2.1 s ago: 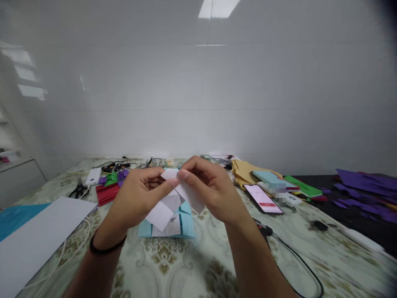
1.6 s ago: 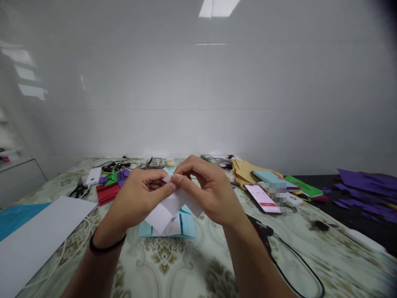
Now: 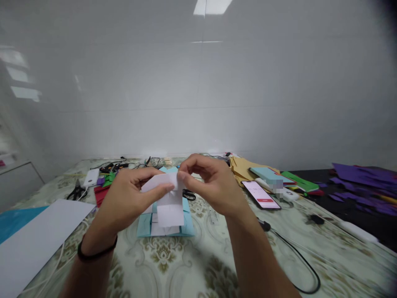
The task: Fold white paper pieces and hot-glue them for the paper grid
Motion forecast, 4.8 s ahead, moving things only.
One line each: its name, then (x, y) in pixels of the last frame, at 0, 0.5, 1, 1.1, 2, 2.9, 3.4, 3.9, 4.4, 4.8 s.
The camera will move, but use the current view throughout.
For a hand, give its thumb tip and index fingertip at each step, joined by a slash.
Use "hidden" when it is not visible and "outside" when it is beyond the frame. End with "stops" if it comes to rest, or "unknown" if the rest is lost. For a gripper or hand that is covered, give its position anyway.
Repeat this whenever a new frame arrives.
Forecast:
folded white paper piece: (169, 195) (172, 200) (161, 189) (165, 189) (178, 195) (182, 200) (181, 200) (179, 198) (173, 195) (165, 191)
left hand: (171, 184)/(172, 186) (173, 178)/(173, 186) (157, 166)/(156, 170) (160, 166)/(159, 168) (169, 179)/(172, 179) (173, 180)/(170, 180) (174, 182)/(169, 176) (173, 182)/(168, 170) (172, 177)/(171, 186) (172, 173)/(166, 179)
right hand: (178, 174)/(180, 178) (172, 175)/(175, 180) (189, 163)/(192, 168) (185, 164)/(186, 165) (176, 177)/(174, 175) (172, 179)/(173, 166) (174, 174)/(175, 177) (173, 174)/(175, 179) (172, 172)/(176, 175) (176, 165)/(181, 169)

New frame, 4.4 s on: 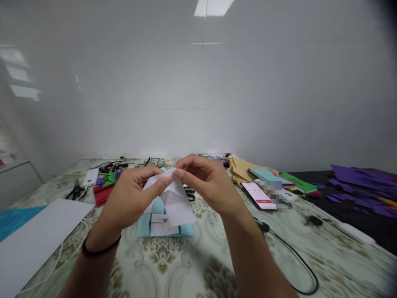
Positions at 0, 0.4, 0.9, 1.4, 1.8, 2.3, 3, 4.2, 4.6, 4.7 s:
folded white paper piece: (173, 195) (165, 191) (159, 184) (171, 191) (170, 191) (169, 188) (169, 188) (166, 196) stops
left hand: (172, 177)/(170, 186) (172, 173)/(166, 179) (164, 169)/(166, 174) (172, 180)/(172, 177) (169, 182)/(169, 184) (173, 179)/(173, 175) (172, 177)/(172, 182) (175, 183)/(173, 182) (171, 176)/(163, 190) (171, 177)/(163, 191)
right hand: (172, 172)/(176, 176) (176, 165)/(181, 170) (174, 176)/(182, 178) (175, 177)/(174, 176) (175, 177)/(177, 178) (172, 177)/(176, 170) (173, 172)/(176, 178) (170, 175)/(179, 184) (168, 176)/(176, 184) (168, 175)/(176, 181)

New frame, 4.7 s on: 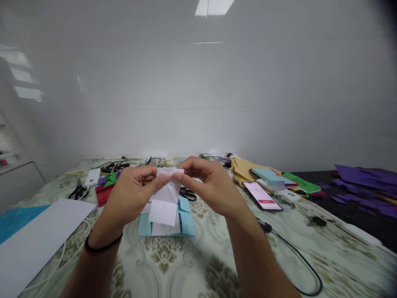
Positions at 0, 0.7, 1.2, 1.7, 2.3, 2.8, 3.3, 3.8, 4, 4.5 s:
folded white paper piece: (167, 195) (170, 196) (169, 197) (171, 202) (166, 197) (173, 197) (167, 194) (185, 200) (183, 194) (182, 188)
left hand: (172, 176)/(164, 190) (169, 174)/(165, 191) (173, 178)/(169, 189) (178, 181)/(177, 194) (169, 174)/(170, 188) (176, 180)/(173, 187) (171, 170)/(170, 181) (176, 184)/(173, 193) (177, 181)/(176, 185) (169, 174)/(171, 180)
right hand: (170, 174)/(177, 181) (174, 176)/(181, 178) (173, 175)/(178, 178) (174, 174)/(177, 178) (177, 170)/(175, 173) (174, 172)/(181, 180) (171, 175)/(182, 184) (172, 173)/(177, 177) (177, 172)/(181, 176) (181, 179)/(182, 181)

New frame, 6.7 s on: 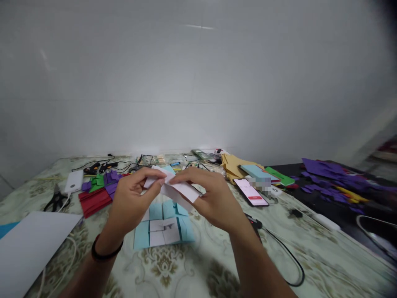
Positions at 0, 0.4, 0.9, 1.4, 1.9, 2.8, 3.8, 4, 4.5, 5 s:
folded white paper piece: (175, 188) (204, 182) (216, 192) (220, 203) (215, 202) (199, 197) (202, 187) (205, 189) (204, 193) (205, 189)
left hand: (163, 181)/(166, 180) (196, 181)/(197, 177) (207, 193)/(202, 179) (205, 196)/(211, 197) (208, 198)/(213, 209) (195, 191)/(190, 172) (188, 194)/(204, 198) (190, 194)/(206, 195) (202, 201)/(209, 195) (196, 198)/(206, 190)
right hand: (180, 188)/(169, 187) (211, 176)/(208, 175) (229, 186)/(227, 183) (228, 198)/(228, 198) (224, 188)/(218, 181) (207, 200)/(199, 191) (211, 194)/(207, 186) (213, 194)/(218, 196) (215, 197)/(214, 196) (221, 195)/(223, 204)

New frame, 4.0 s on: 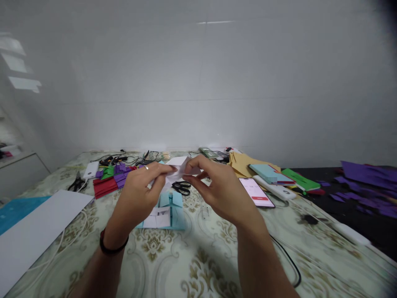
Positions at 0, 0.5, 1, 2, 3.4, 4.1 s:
folded white paper piece: (176, 170) (172, 172) (172, 168) (169, 174) (171, 178) (174, 175)
left hand: (162, 173)/(176, 175) (171, 178)/(178, 175) (166, 176)/(174, 170) (171, 173)/(147, 173) (165, 179)/(171, 169) (169, 169)/(164, 159)
right hand: (184, 175)/(185, 175) (182, 176)/(179, 174) (186, 174)/(182, 179) (178, 168)/(178, 168) (186, 169)/(181, 169) (184, 168)/(183, 161)

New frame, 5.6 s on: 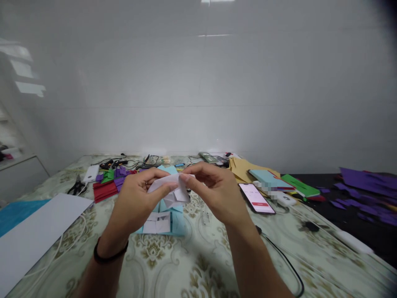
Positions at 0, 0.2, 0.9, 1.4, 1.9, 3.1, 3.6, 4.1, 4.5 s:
folded white paper piece: (174, 187) (176, 191) (176, 198) (172, 190) (182, 191) (183, 195) (184, 193) (182, 183) (180, 191)
left hand: (177, 183)/(174, 181) (178, 184)/(179, 187) (176, 184)/(180, 190) (164, 177)/(169, 182) (174, 180)/(175, 183) (169, 189)/(170, 192) (166, 188)/(166, 192) (181, 182)/(179, 179) (175, 182)/(174, 191)
right hand: (180, 176)/(179, 177) (180, 178)/(179, 181) (181, 183)/(183, 187) (192, 178)/(195, 180) (184, 179)/(186, 183) (176, 187)/(177, 191) (178, 182)/(178, 188) (182, 172)/(188, 173) (182, 177)/(179, 172)

